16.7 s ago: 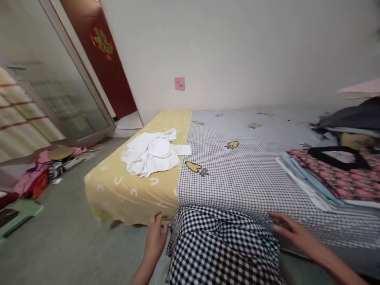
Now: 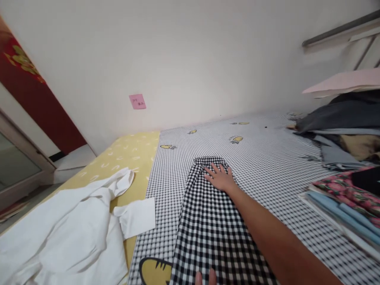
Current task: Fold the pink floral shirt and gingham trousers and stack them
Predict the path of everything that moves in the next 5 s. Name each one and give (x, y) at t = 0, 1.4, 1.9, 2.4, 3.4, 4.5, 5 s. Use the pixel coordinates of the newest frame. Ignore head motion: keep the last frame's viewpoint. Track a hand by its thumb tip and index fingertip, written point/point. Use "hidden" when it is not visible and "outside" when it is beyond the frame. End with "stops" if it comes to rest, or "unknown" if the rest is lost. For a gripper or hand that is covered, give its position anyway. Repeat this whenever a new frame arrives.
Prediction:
black and white gingham trousers: (217, 234) (217, 234) (217, 234) (217, 234) (231, 262) (216, 270) (212, 252)
right hand: (204, 173)/(206, 167) (182, 184)/(183, 175) (234, 284)/(223, 247) outside unknown

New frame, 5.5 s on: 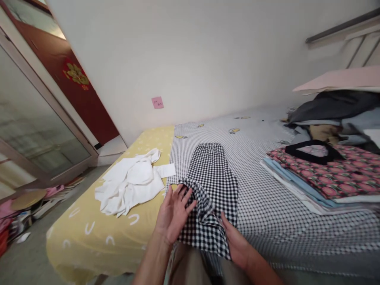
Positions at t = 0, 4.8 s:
black and white gingham trousers: (210, 198) (226, 199)
left hand: (172, 188)/(182, 187) (152, 195)/(148, 196)
right hand: (218, 211)/(201, 219) (267, 192)/(267, 184)

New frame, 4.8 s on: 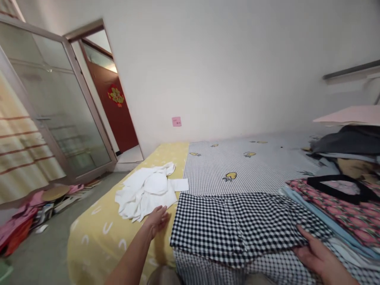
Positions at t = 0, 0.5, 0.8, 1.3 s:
black and white gingham trousers: (240, 226) (239, 226) (241, 227) (227, 205)
left hand: (167, 205)/(162, 206) (183, 221)/(178, 214) (182, 212)/(181, 213) (172, 188)/(168, 181)
right hand: (289, 225)/(289, 216) (285, 231)/(287, 222) (284, 217)/(283, 213) (277, 214)/(281, 209)

